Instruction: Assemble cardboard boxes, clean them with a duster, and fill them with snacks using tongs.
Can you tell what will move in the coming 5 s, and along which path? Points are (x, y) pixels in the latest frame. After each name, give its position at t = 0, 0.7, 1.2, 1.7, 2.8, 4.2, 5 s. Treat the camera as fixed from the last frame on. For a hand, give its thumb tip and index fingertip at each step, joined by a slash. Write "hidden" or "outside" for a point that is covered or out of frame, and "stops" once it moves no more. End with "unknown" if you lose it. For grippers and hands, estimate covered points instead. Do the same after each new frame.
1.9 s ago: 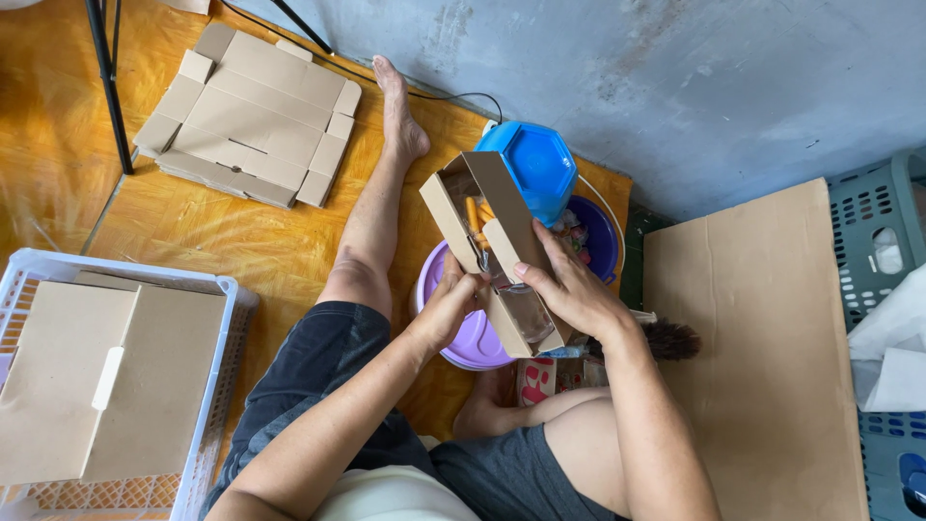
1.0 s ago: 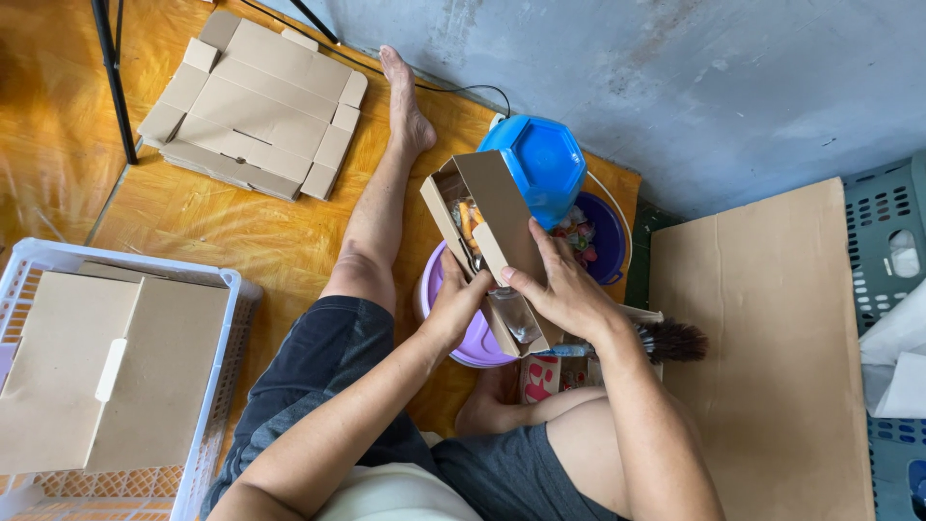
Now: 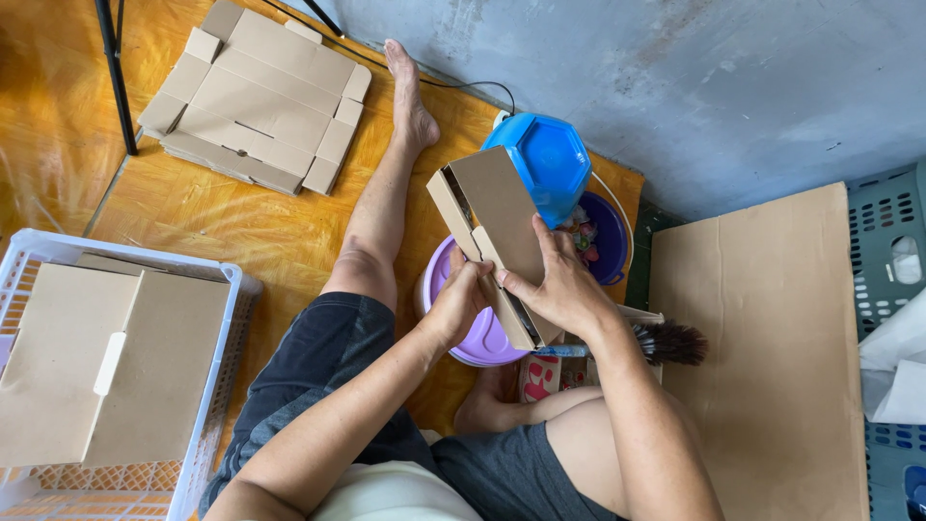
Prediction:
brown cardboard box with snacks: (495, 246) (488, 246) (486, 244) (496, 228) (131, 234) (80, 350) (62, 323)
left hand: (485, 263)/(476, 235) (501, 248)/(451, 240) (474, 244)/(433, 237) (474, 236)/(441, 222) (76, 253)/(54, 211) (43, 351)/(34, 346) (275, 212)/(269, 222)
right hand: (500, 277)/(537, 218) (485, 282)/(525, 221) (508, 244)/(540, 209) (489, 251)/(521, 233) (528, 268)/(527, 236) (525, 292)/(519, 253) (572, 313)/(565, 276)

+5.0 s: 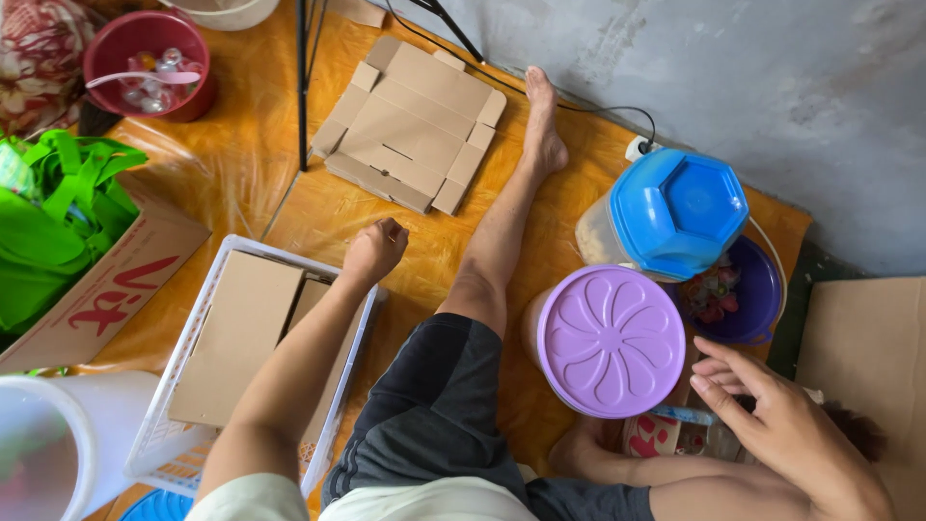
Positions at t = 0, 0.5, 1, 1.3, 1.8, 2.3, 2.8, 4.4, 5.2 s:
foldable brown cardboard box: (411, 123) (411, 116) (413, 118) (429, 128) (429, 157) (457, 146) (445, 127) hidden (688, 271)
feather duster with blue handle: (846, 430) (846, 430) (846, 430) (846, 430) (846, 430) (846, 430) (846, 430) (814, 444) (767, 359)
left hand: (403, 233)/(397, 240) (414, 197)/(403, 209) (411, 195)/(410, 208) (448, 199)/(433, 214) (580, 106)/(553, 86) (572, 163)/(549, 76) (580, 158)/(564, 72) unknown
right hand: (702, 391)/(696, 344) (710, 390)/(708, 340) (698, 344)/(699, 304) (788, 300)/(801, 260) (838, 367)/(842, 336) (811, 344)/(807, 318) (803, 345)/(795, 318) (743, 452)/(729, 449) (706, 437)/(705, 441)

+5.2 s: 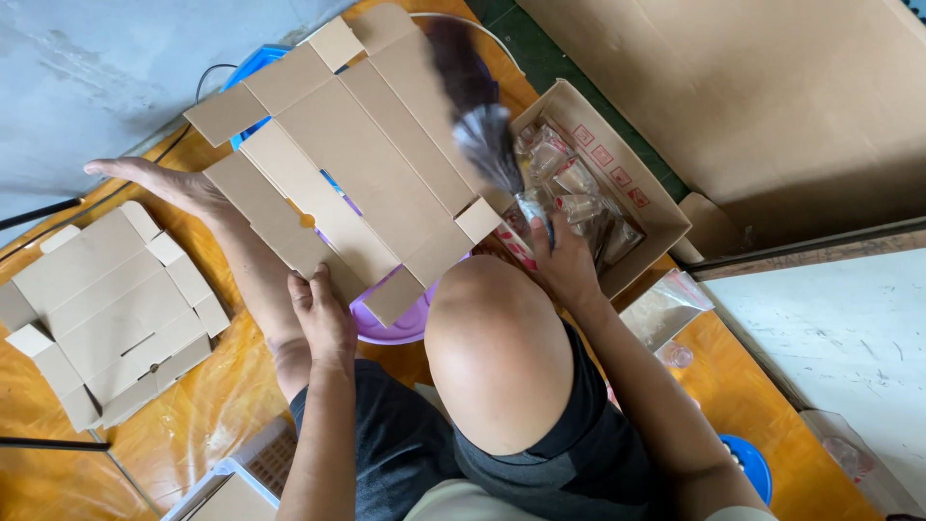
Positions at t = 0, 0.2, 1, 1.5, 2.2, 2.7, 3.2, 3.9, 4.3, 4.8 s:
foldable brown cardboard box: (354, 166) (365, 163) (376, 167) (373, 171) (380, 173) (397, 118) (318, 211) (336, 202) (339, 200) (334, 195)
feather duster with blue handle: (485, 133) (410, 247) (465, 148) (452, 135) (560, 110) outside (189, 100) (304, 275) (307, 213) (312, 225)
left hand: (315, 267)/(315, 273) (323, 268)/(322, 275) (327, 266)/(331, 278) (329, 267)/(334, 278) (338, 286)/(317, 259) (265, 271)/(257, 242) (233, 311)/(246, 306) (270, 305)/(283, 304) (275, 305)/(286, 305) (277, 303)/(291, 305)
right hand: (525, 231)/(536, 226) (516, 258)/(524, 249) (520, 240)/(532, 253) (511, 231)/(520, 239) (520, 193)/(531, 204) (608, 10)/(633, 32) (385, 223)/(409, 193) (401, 256)/(410, 232) (418, 252)/(421, 226) (415, 253)/(421, 228)

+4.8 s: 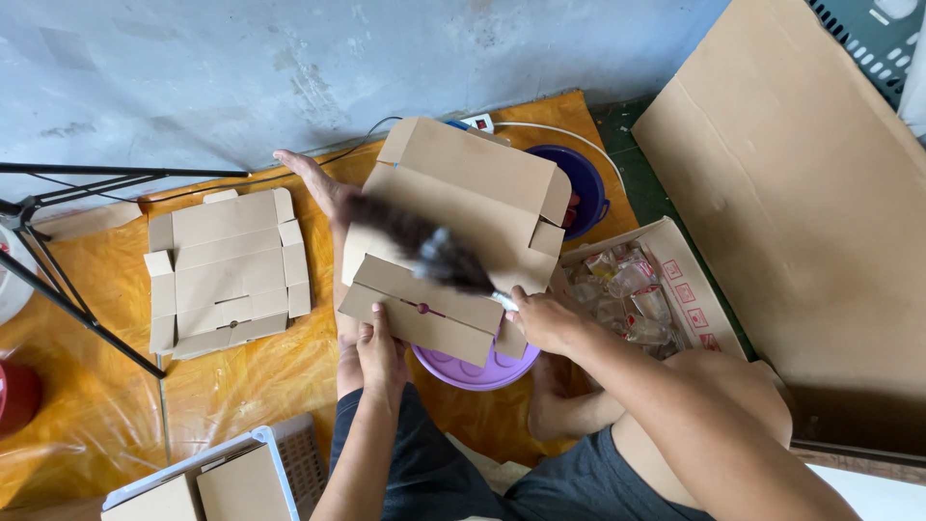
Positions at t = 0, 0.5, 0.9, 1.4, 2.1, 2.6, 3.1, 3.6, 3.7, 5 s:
feather duster with blue handle: (437, 255) (409, 281) (406, 325) (406, 335) (470, 231) (457, 219) (436, 255) (493, 208) (390, 340) (747, 304)
left hand: (375, 307)/(382, 313) (382, 306)/(389, 309) (381, 307)/(386, 311) (378, 312)/(385, 316) (376, 310)/(387, 313) (375, 312)/(388, 314) (374, 309)/(385, 309) (368, 304)/(378, 300) (369, 304)/(380, 299) (360, 297)/(372, 293)
right hand: (511, 310)/(520, 291) (510, 303)/(519, 289) (511, 343)/(526, 325) (516, 340)/(523, 321) (521, 310)/(539, 294) (523, 308)/(535, 296) (518, 322)/(529, 304) (535, 294)/(550, 282) (516, 332)/(524, 308) (587, 268)/(613, 217)

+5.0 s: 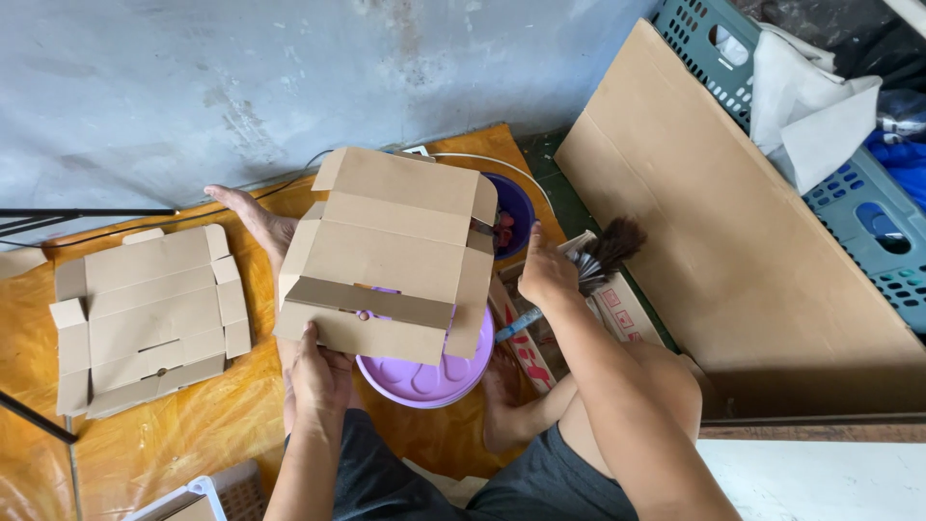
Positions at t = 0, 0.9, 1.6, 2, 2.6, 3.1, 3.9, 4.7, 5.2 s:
foldable brown cardboard box: (391, 253) (417, 263) (411, 316) (401, 319) (394, 334) (398, 353) (416, 281) (394, 180) (383, 236)
left hand: (305, 324)/(317, 320) (159, 278)/(220, 239) (238, 309)/(243, 256) (227, 293)/(274, 260) (216, 285)/(218, 254) (230, 279)/(264, 256) (319, 269)/(306, 257) (200, 314)/(238, 256) (212, 280)/(248, 235)
right hand: (522, 279)/(540, 231) (518, 216)/(526, 230) (527, 215)/(507, 185) (516, 215)/(480, 219) (502, 214)/(498, 188) (465, 246)/(465, 213) (504, 208)/(526, 165) (504, 214)/(499, 193) (509, 225)/(487, 214)

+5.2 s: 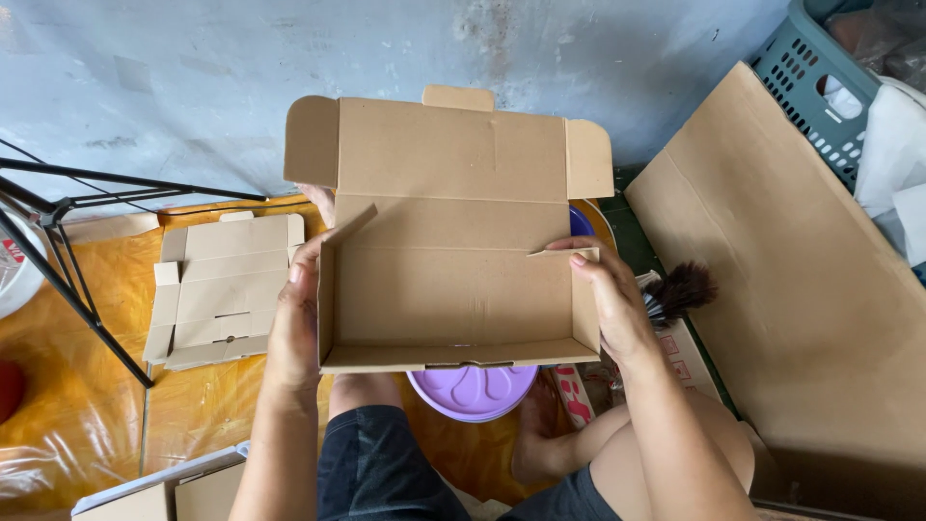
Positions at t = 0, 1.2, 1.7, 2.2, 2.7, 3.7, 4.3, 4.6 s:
foldable brown cardboard box: (456, 246) (451, 268) (457, 281) (454, 304) (460, 305) (469, 317) stops
left hand: (299, 263)/(334, 228) (315, 273)/(312, 248) (322, 280)/(320, 263) (326, 287)/(324, 280) (370, 292)/(370, 272) (384, 355)/(361, 345) (367, 389)/(328, 394) (342, 393)/(349, 383)
right hand: (576, 253)/(555, 239) (602, 237)/(583, 237) (573, 248)/(574, 237) (569, 247)/(549, 239) (530, 262)/(540, 250) (570, 238)/(578, 220) (706, 380)/(700, 383) (659, 399)/(654, 401)

